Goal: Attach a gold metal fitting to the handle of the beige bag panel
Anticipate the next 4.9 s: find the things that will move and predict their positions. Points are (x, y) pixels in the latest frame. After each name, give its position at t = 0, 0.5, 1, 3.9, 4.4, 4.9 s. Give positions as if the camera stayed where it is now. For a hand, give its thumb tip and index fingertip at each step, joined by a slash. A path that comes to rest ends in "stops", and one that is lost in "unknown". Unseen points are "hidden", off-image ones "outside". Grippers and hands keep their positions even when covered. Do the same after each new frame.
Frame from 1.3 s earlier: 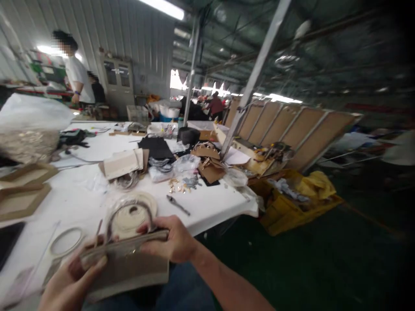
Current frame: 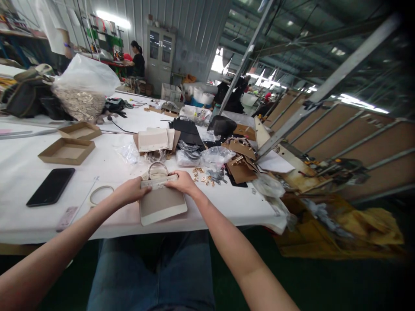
small metal fitting: hidden hidden hidden (221, 181) (212, 177) (157, 182)
left hand: (150, 185)/(143, 186) (150, 184)/(141, 181) (146, 184)/(151, 178) unknown
right hand: (165, 183)/(168, 175) (164, 183)/(168, 174) (168, 182)/(169, 173) (223, 183)/(224, 184) (212, 177)/(211, 177) (161, 181)/(157, 182)

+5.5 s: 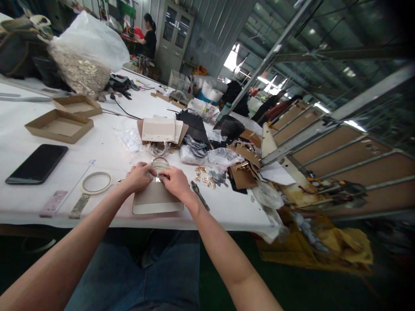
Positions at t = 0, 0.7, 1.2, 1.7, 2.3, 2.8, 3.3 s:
dark metal hand tool: (200, 195) (200, 195) (200, 195) (205, 190) (213, 182) (172, 171) (169, 168)
right hand: (163, 176)/(158, 175) (166, 180)/(159, 183) (165, 180)/(160, 184) (188, 179)/(188, 173) (216, 169)/(214, 172) (168, 151)/(170, 167) (160, 153)/(164, 170)

